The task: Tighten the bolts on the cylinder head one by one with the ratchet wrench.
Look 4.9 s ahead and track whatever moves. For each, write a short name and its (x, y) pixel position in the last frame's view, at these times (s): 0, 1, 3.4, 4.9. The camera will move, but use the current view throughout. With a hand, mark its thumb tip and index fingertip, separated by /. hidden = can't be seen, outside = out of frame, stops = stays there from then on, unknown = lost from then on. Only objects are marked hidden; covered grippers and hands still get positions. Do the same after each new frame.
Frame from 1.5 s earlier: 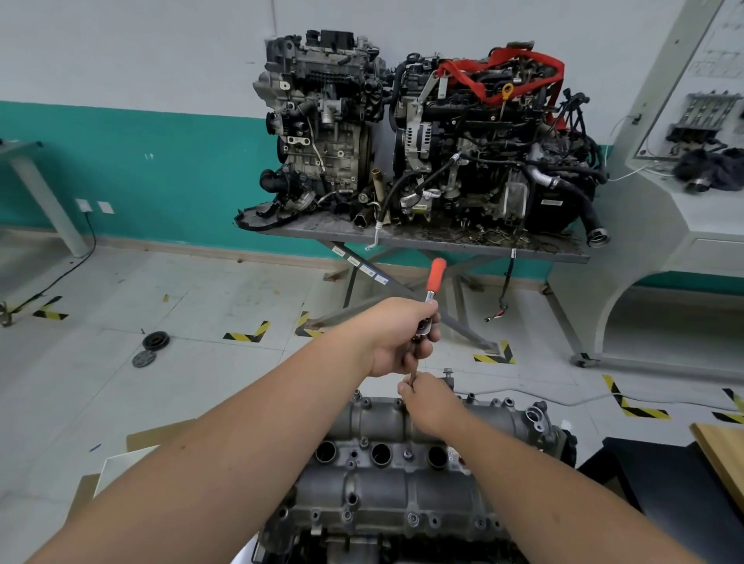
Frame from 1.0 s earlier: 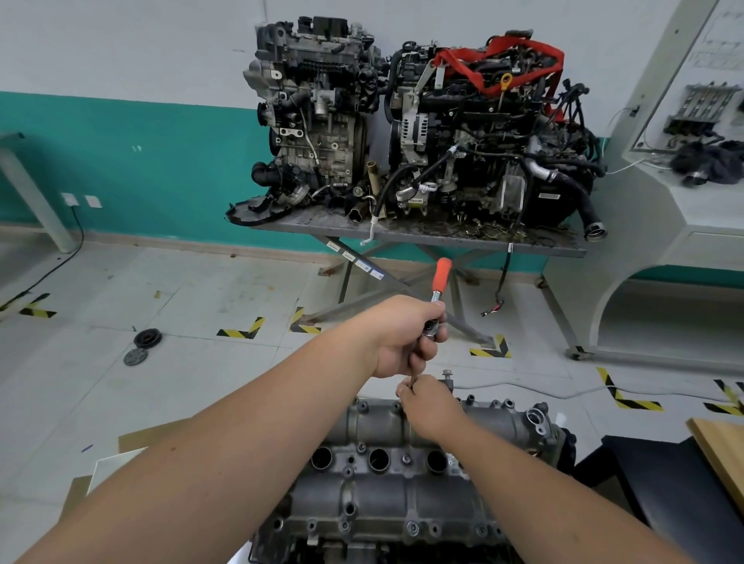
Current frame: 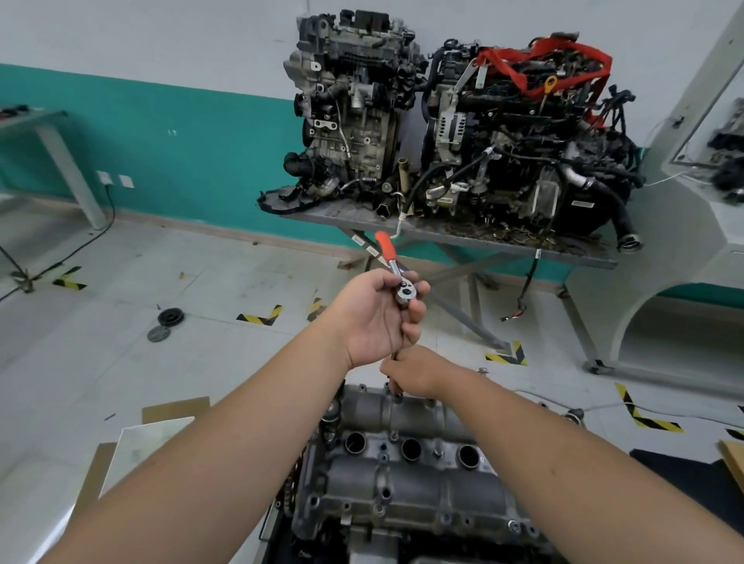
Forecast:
red-handled ratchet wrench with extension: (396, 270) (443, 292) (364, 331) (359, 293)
left hand: (405, 286)/(417, 279) (432, 313)/(433, 313) (373, 358)/(383, 353) (386, 369)/(376, 368)
right hand: (389, 365)/(394, 386) (391, 378)/(397, 385) (379, 324)/(373, 305) (373, 288)/(376, 295)

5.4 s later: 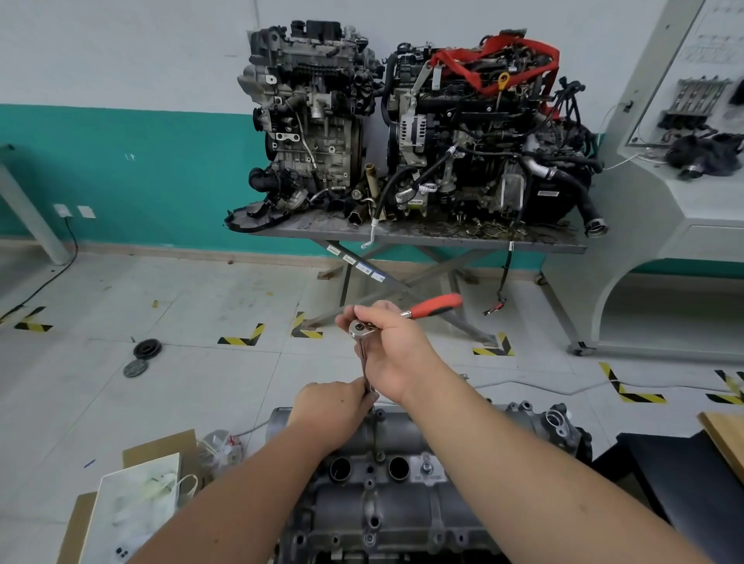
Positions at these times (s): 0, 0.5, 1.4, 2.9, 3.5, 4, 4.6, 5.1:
red-handled ratchet wrench with extension: (406, 314) (364, 352) (383, 295) (345, 303) (399, 338) (330, 329) (407, 310) (330, 360)
left hand: (370, 389)/(357, 389) (352, 394)/(348, 395) (373, 385)/(356, 395) (373, 385)/(360, 388) (368, 385)/(350, 404) (364, 385)/(353, 394) (373, 384)/(353, 399) (360, 393)/(355, 397)
right hand: (350, 312)/(367, 318) (344, 325)/(335, 315) (353, 309)/(342, 311) (351, 318)/(345, 329) (357, 313)/(346, 301) (334, 330)/(349, 321) (362, 313)/(368, 313) (346, 339)/(330, 330)

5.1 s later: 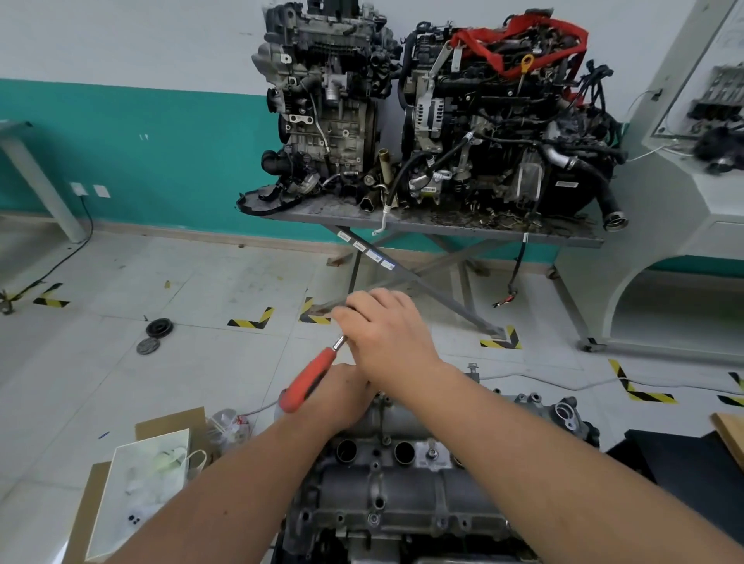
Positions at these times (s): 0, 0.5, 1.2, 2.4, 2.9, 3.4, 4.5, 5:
red-handled ratchet wrench with extension: (339, 343) (354, 287) (363, 345) (421, 307) (344, 321) (356, 290) (346, 314) (350, 294)
right hand: (356, 323)/(341, 313) (362, 288)/(369, 310) (350, 314)/(341, 302) (376, 290)/(383, 298) (352, 322)/(353, 287) (364, 293)/(368, 317) (352, 317)/(358, 283) (362, 300)/(364, 316)

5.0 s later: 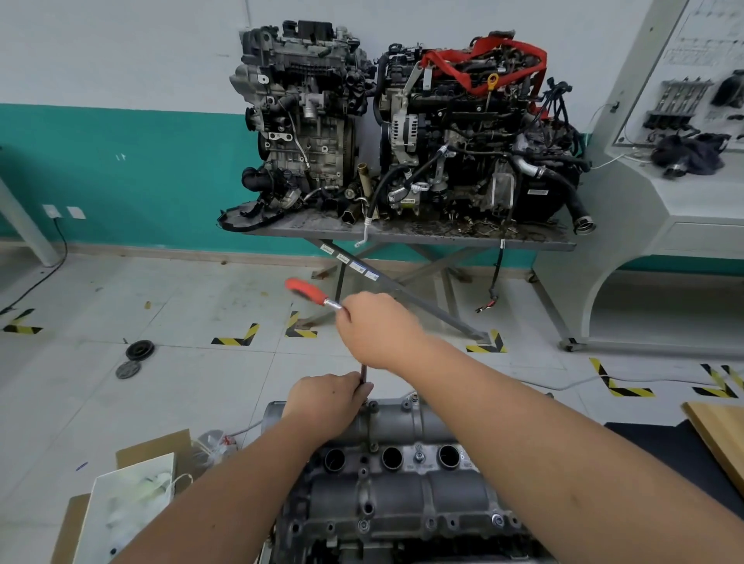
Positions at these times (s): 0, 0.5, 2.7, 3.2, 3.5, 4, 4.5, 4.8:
red-handled ratchet wrench with extension: (332, 305) (393, 315) (348, 357) (343, 365) (407, 336) (403, 307) (334, 310) (321, 316)
left hand: (364, 380)/(349, 386) (367, 378)/(349, 393) (354, 388)/(346, 383) (348, 391)/(342, 388) (366, 379)/(351, 390) (358, 384)/(340, 401) (370, 382)/(357, 384) (368, 380)/(355, 380)
right hand: (343, 309)/(346, 325) (356, 297)/(339, 309) (342, 335)/(336, 334) (332, 322)/(337, 336) (378, 300)/(351, 305) (371, 296)/(364, 292) (329, 326)/(335, 334) (308, 322)/(319, 334)

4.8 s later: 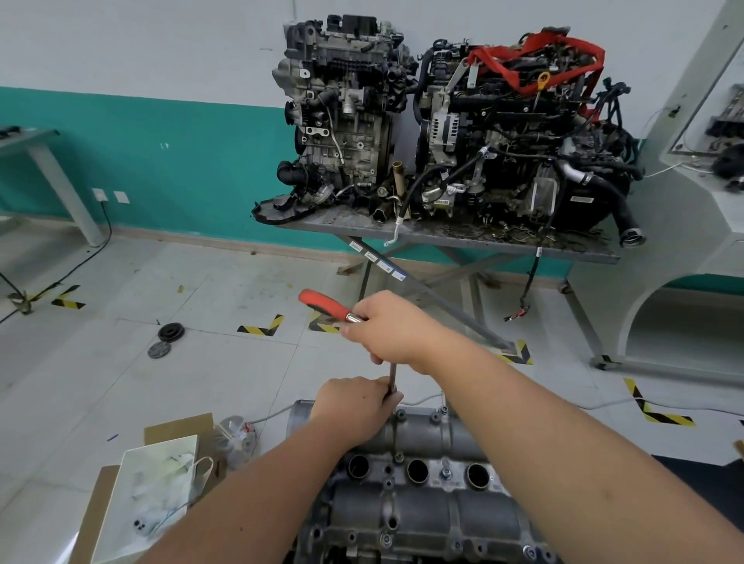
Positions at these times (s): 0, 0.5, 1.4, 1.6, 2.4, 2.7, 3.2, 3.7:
red-handled ratchet wrench with extension: (355, 319) (349, 333) (423, 306) (436, 335) (359, 329) (366, 303) (444, 333) (397, 361)
left hand: (397, 387)/(383, 386) (397, 389)/(383, 389) (398, 388)/(380, 393) (399, 387)/(382, 394) (394, 389)/(384, 377) (387, 293)/(391, 320) (439, 334)/(424, 334) (422, 332)/(414, 312)
right hand: (343, 326)/(354, 339) (371, 332)/(344, 347) (377, 327)/(395, 328) (400, 316)/(384, 304) (369, 325)/(386, 332) (362, 326)/(354, 335) (392, 381)/(397, 401) (378, 370)/(372, 385)

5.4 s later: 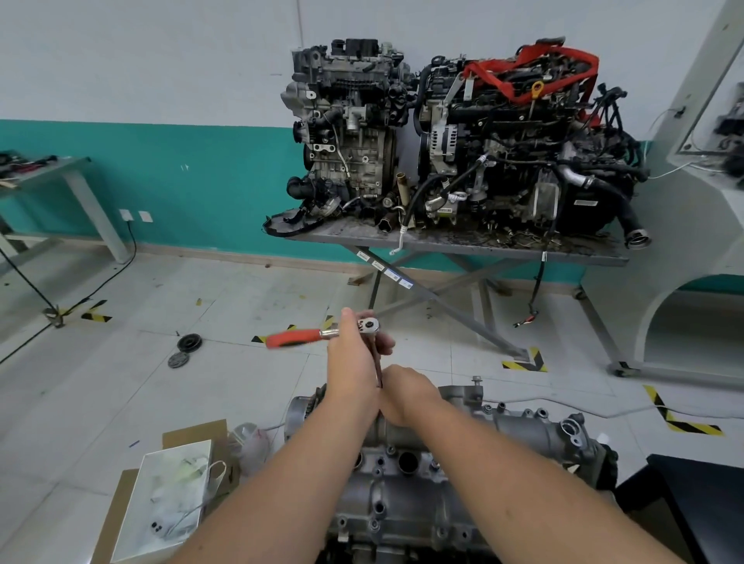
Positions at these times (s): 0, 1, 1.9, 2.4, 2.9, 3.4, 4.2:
red-handled ratchet wrench with extension: (330, 333) (394, 366) (415, 314) (355, 365) (357, 306) (418, 335) (329, 327)
left hand: (352, 313)/(379, 318) (427, 348)/(403, 339) (401, 316)/(394, 323) (370, 328)/(390, 311) (368, 320)/(380, 330) (414, 332)/(399, 338) (346, 322)/(369, 329)

